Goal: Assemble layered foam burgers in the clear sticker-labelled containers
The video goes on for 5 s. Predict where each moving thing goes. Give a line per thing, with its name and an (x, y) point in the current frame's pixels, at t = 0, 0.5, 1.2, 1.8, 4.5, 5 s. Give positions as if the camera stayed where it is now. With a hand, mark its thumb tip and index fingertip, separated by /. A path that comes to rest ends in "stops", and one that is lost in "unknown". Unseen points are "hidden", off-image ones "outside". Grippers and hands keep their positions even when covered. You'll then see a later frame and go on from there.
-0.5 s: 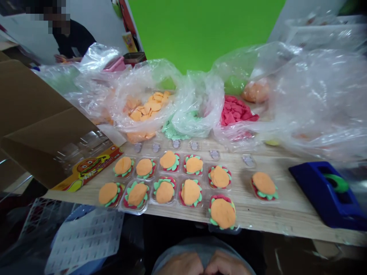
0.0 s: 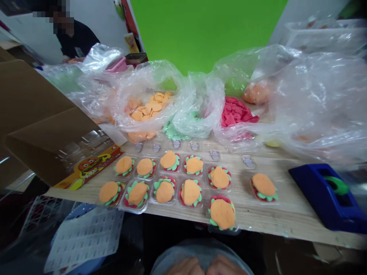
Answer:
foam burger in clear labelled container: hidden (223, 248) (224, 205) (221, 192) hidden hidden

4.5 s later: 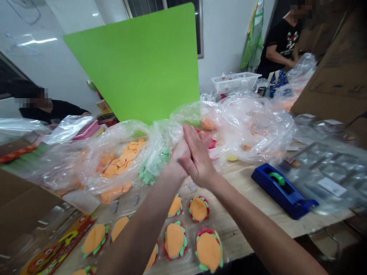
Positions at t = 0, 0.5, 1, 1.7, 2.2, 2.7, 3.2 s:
foam burger in clear labelled container: (233, 203) (233, 203) (233, 203) (235, 199) (218, 203) (212, 210) (214, 218)
left hand: (175, 128)/(194, 135) (165, 129)/(187, 130) (209, 169)/(209, 168) (222, 172)/(225, 166) (203, 198)/(204, 169) (192, 208)/(193, 179) (211, 256)/(212, 210)
right hand: (185, 148)/(185, 128) (189, 147)/(180, 108) (329, 128)/(289, 107) (251, 207)/(245, 199) (239, 204)/(224, 196) (231, 210)/(216, 199) (240, 214)/(218, 199)

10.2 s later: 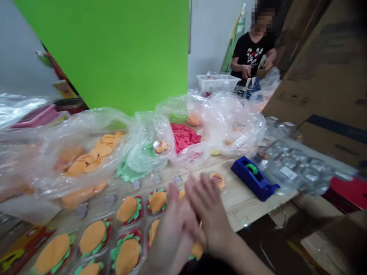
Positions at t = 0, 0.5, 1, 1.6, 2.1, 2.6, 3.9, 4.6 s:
foam burger in clear labelled container: (196, 249) (196, 249) (214, 249) (215, 229) (201, 239) (197, 243) (190, 225) (193, 228)
left hand: (172, 188)/(205, 186) (180, 172)/(181, 168) (174, 162)/(175, 163) (217, 266)/(191, 208) (207, 265)/(189, 221) unknown
right hand: (193, 217)/(191, 184) (213, 217)/(207, 216) (218, 224)/(220, 232) (231, 219)/(235, 216) (224, 236)/(224, 202) (224, 258)/(211, 241) (206, 236)/(202, 224) (205, 243)/(208, 242)

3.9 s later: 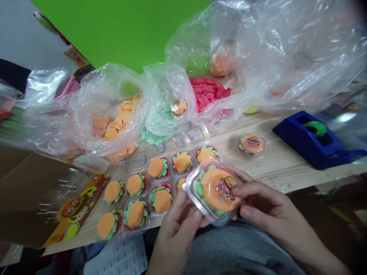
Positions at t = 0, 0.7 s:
right hand: (240, 210)/(237, 198) (240, 216)/(244, 219)

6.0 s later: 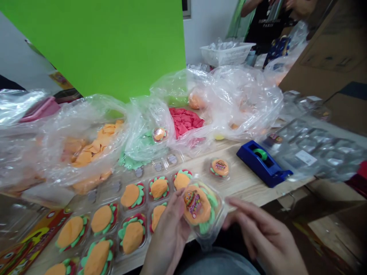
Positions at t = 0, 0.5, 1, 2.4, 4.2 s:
foam burger in clear labelled container: (201, 208) (212, 214) (211, 214) (201, 201) (12, 224)
blue tape dispenser: (262, 163) (262, 162) (251, 161) (245, 161) (245, 161)
left hand: (183, 195)/(193, 187) (210, 203)/(206, 197) (208, 203)/(206, 198) (185, 196)/(181, 181) (98, 183)/(101, 175)
right hand: (240, 215)/(230, 199) (289, 167)/(284, 172) (263, 173)/(259, 176) (221, 214)/(231, 229) (259, 166)/(260, 162)

